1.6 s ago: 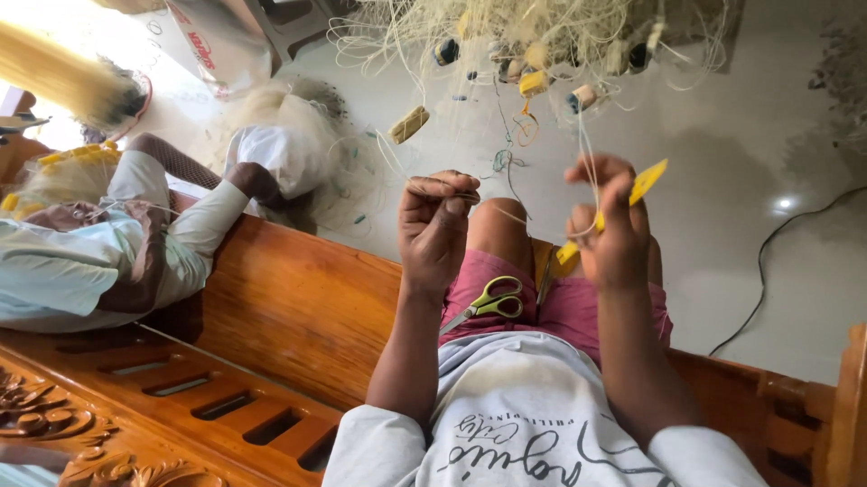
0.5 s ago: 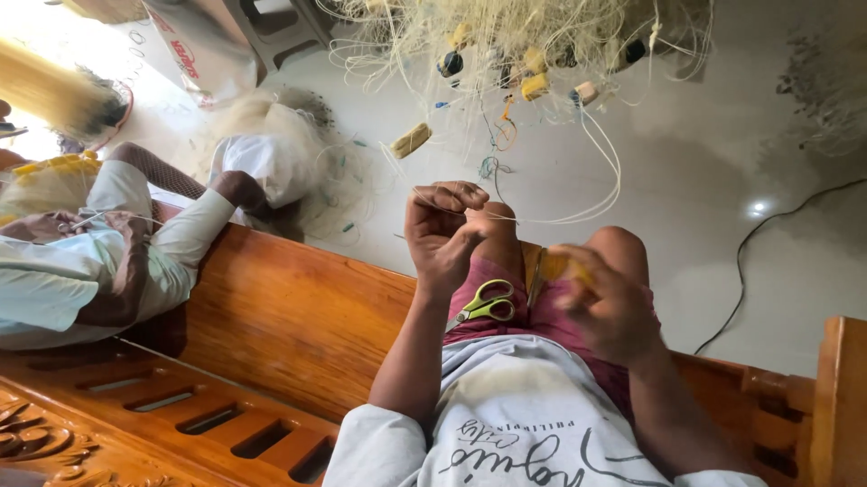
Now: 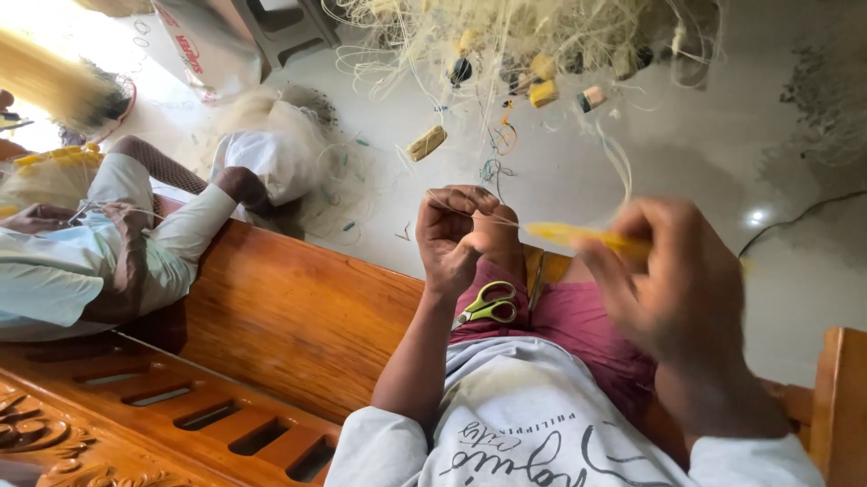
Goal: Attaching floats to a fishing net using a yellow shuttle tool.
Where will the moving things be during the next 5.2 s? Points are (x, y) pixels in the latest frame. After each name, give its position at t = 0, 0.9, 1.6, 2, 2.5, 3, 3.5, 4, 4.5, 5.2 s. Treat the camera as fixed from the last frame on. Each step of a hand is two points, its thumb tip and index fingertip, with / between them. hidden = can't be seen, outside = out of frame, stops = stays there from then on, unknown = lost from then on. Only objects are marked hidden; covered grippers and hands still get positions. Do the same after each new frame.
yellow netting shuttle: (603, 241) (535, 248) (584, 308) (532, 340) (532, 368) (675, 403) (633, 149) (534, 160) (746, 263) (666, 443)
nylon fishing net with floats: (531, 46) (535, 44) (531, 53) (534, 63) (534, 75) (543, 75) (534, 62) (531, 43) (525, 45) (513, 64)
left hand: (477, 245)/(466, 214) (508, 213)/(490, 209) (485, 207)/(469, 202) (504, 222)/(483, 216) (496, 235)/(482, 233) (526, 235)/(512, 233) (469, 191)/(477, 209) (488, 171)/(491, 185) (484, 158)/(487, 172) (504, 179)/(473, 195)
right hand: (581, 246)/(630, 223) (550, 242)/(541, 223) (570, 317)/(563, 303) (525, 344)/(513, 332) (521, 372)/(505, 361) (608, 375)/(570, 363) (583, 176)/(574, 146) (529, 193)/(541, 129) (829, 300)/(815, 259) (624, 403)/(623, 394)

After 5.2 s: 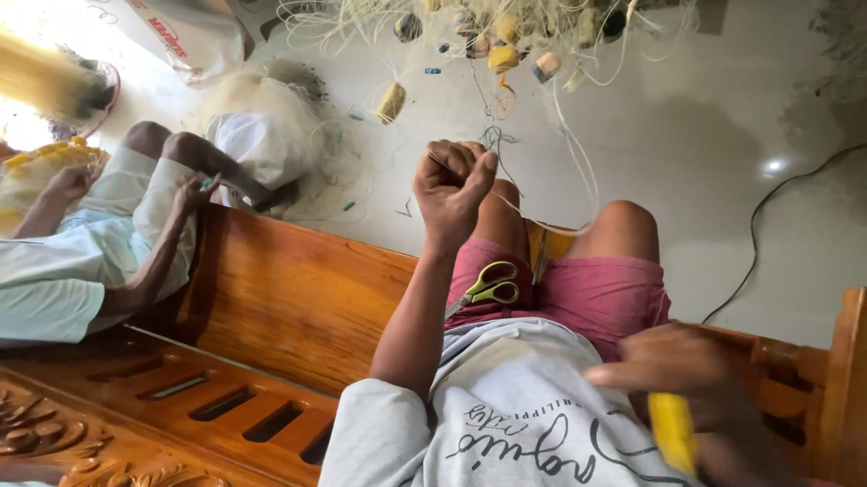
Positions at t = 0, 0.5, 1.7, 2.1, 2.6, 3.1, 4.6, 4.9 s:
yellow netting shuttle: (671, 426) (652, 129) (637, 229) (508, 358) (519, 172) (539, 148) (539, 178) (548, 198)
nylon fishing net with floats: (494, 27) (496, 31) outside outside (508, 5) (492, 0) (527, 4) (524, 6)
left hand: (491, 160)/(459, 179) (489, 198)/(472, 198) (430, 136)/(434, 128) (489, 178)/(463, 169) (472, 180)/(453, 183) (517, 186)/(506, 192) (475, 224)/(456, 195) (474, 198)/(480, 196)
right hand: (627, 387)/(626, 377) (605, 154)/(601, 121) (640, 254)/(628, 247) (514, 354)/(496, 343) (547, 181)/(544, 164) (519, 170)/(566, 102) (558, 190)/(561, 166) (533, 232)/(554, 152)

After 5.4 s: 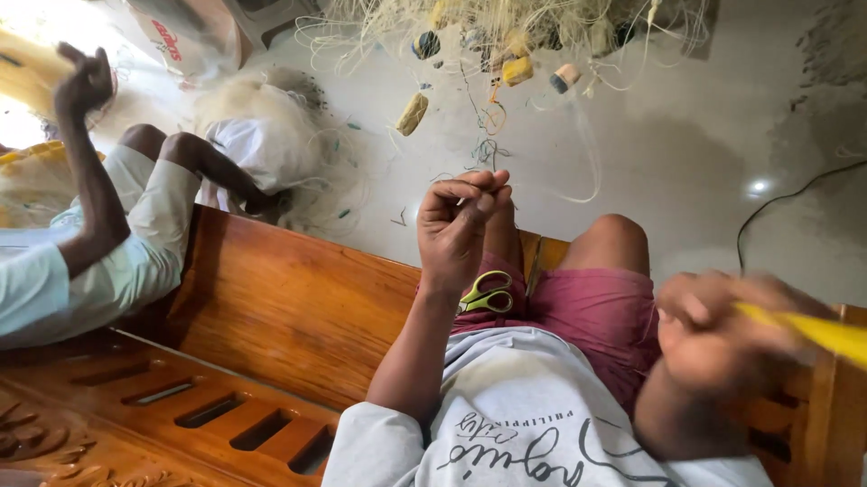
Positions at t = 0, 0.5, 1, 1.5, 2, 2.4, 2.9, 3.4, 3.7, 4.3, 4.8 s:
yellow netting shuttle: (806, 329) (542, 328) (526, 351) (513, 396) (562, 170) (540, 158) (494, 159) outside (670, 256) (762, 331) (571, 182)
nylon fishing net with floats: (509, 34) (517, 44) (537, 53) (551, 54) (529, 45) (505, 28) (500, 12) (510, 26) (515, 36) (518, 40) (510, 36)
left hand: (487, 199)/(475, 199) (485, 215)/(469, 209) (486, 226)/(474, 221) (503, 247)/(472, 230) (448, 196)/(450, 212) (443, 173)/(444, 189) (491, 163)/(480, 163) (477, 166)/(472, 179) (471, 170)/(458, 183) (508, 203)/(492, 196) (498, 203)/(486, 196)
right hand: (764, 338)/(721, 314) (533, 330)/(521, 316) (510, 345)/(497, 340) (511, 378)/(490, 364) (572, 170)/(577, 138) (545, 146)/(560, 133) (522, 169)/(511, 121) outside/(795, 261) (660, 279)/(665, 236) (701, 325)/(678, 270) (570, 189)/(572, 144)

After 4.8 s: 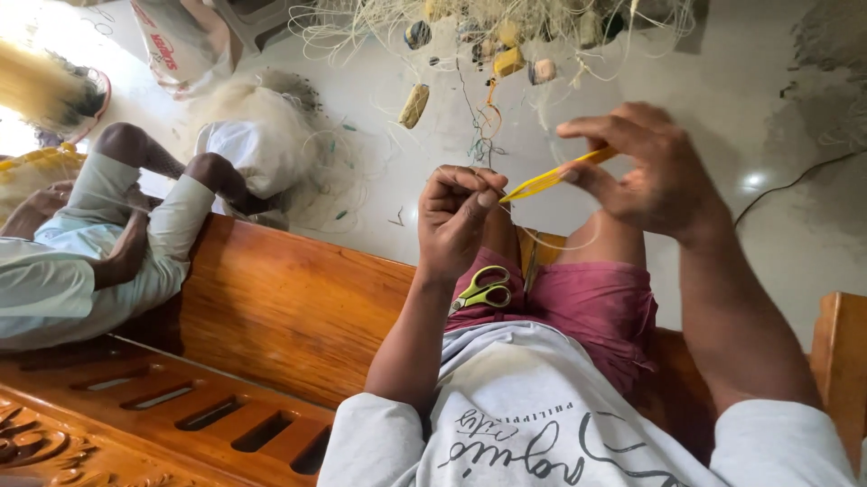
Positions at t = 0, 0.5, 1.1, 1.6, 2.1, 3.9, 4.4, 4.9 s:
yellow netting shuttle: (562, 173) (594, 227) (547, 265) (493, 315) (517, 313) (747, 198) (785, 272) (550, 304)
nylon fishing net with floats: (499, 30) (502, 14) (501, 15) (494, 12) (483, 8) (509, 13) (510, 19) (498, 26)
left hand: (491, 197)/(479, 189) (506, 178)/(480, 168) (464, 159)/(451, 141) (466, 181)/(450, 168) (486, 175)/(482, 166) (506, 191)/(499, 183) (454, 198)/(440, 190) (468, 192)/(427, 180)
right hand: (561, 180)/(562, 136) (555, 212)/(549, 183) (548, 279)/(543, 272) (492, 314)/(474, 304) (509, 308)/(487, 296) (804, 196)/(817, 160) outside/(839, 292) (568, 333)/(554, 321)

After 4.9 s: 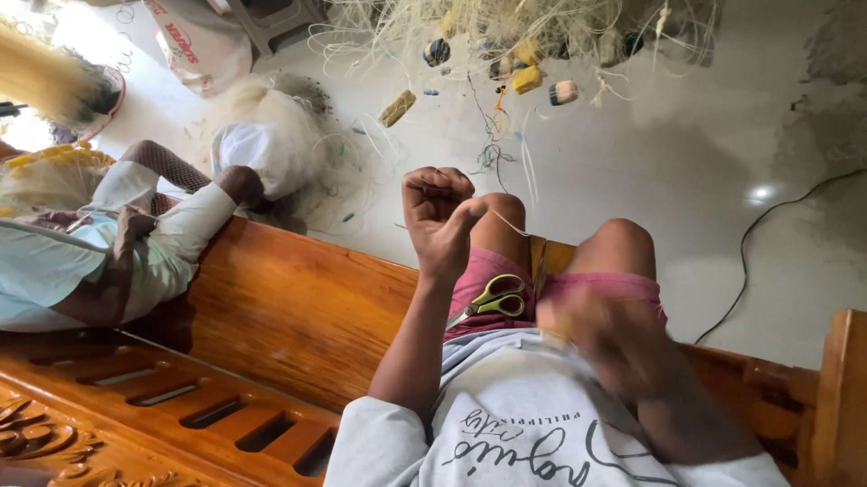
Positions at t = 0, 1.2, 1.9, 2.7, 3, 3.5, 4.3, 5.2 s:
yellow netting shuttle: (562, 314) (705, 331) (547, 285) (734, 321) (605, 357) (540, 158) (802, 214) (565, 178)
nylon fishing net with floats: (518, 38) (511, 27) (520, 48) (534, 65) (534, 56) (529, 40) (526, 31) (521, 42)
left hand: (482, 200)/(441, 187) (493, 193)/(481, 180) (475, 207)/(460, 194) (475, 237)/(468, 233) (490, 233)/(466, 231) (446, 169)/(445, 185) (462, 161)/(459, 168) (451, 189)/(433, 189)
right hand: (580, 344)/(565, 331) (667, 325)/(671, 286) (532, 292)/(528, 284) (652, 320)/(634, 320) (579, 360)/(562, 345) (548, 150)/(567, 138) (846, 234)/(806, 203) (572, 150)/(514, 170)

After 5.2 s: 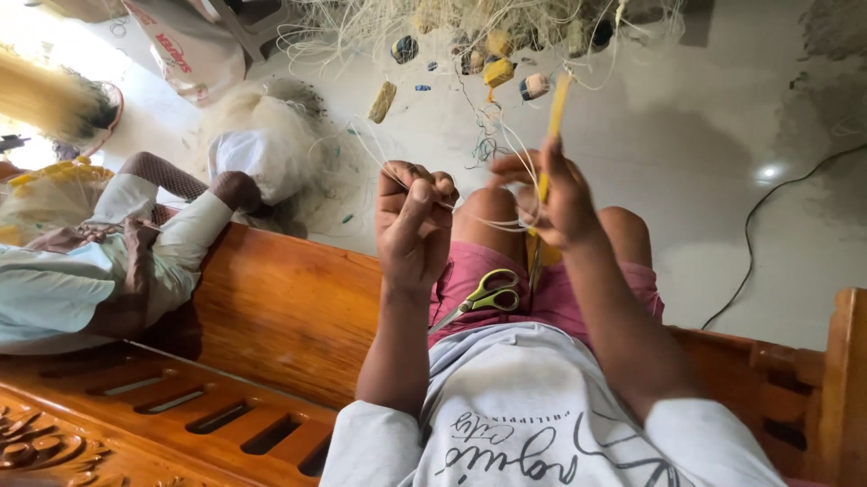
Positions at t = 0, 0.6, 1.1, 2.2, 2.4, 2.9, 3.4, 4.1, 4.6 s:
yellow netting shuttle: (547, 169) (674, 84) (666, 113) (601, 138) (522, 180) (511, 176) (504, 168) (488, 157) (780, 257)
left hand: (430, 185)/(413, 186) (348, 169)/(337, 172) (401, 178)/(371, 174) (433, 175)/(384, 178) (432, 175)/(388, 180) (443, 184)/(408, 191) (460, 186)/(418, 186) (495, 198)/(470, 195) (474, 175)/(440, 139)
right hand: (553, 140)/(497, 163) (644, 55)/(621, 63) (635, 95)/(618, 100) (625, 142)/(568, 133) (537, 189)/(530, 170) (519, 184)/(520, 166) (508, 173)/(513, 160) (487, 165)/(507, 126) (740, 285)/(717, 253)

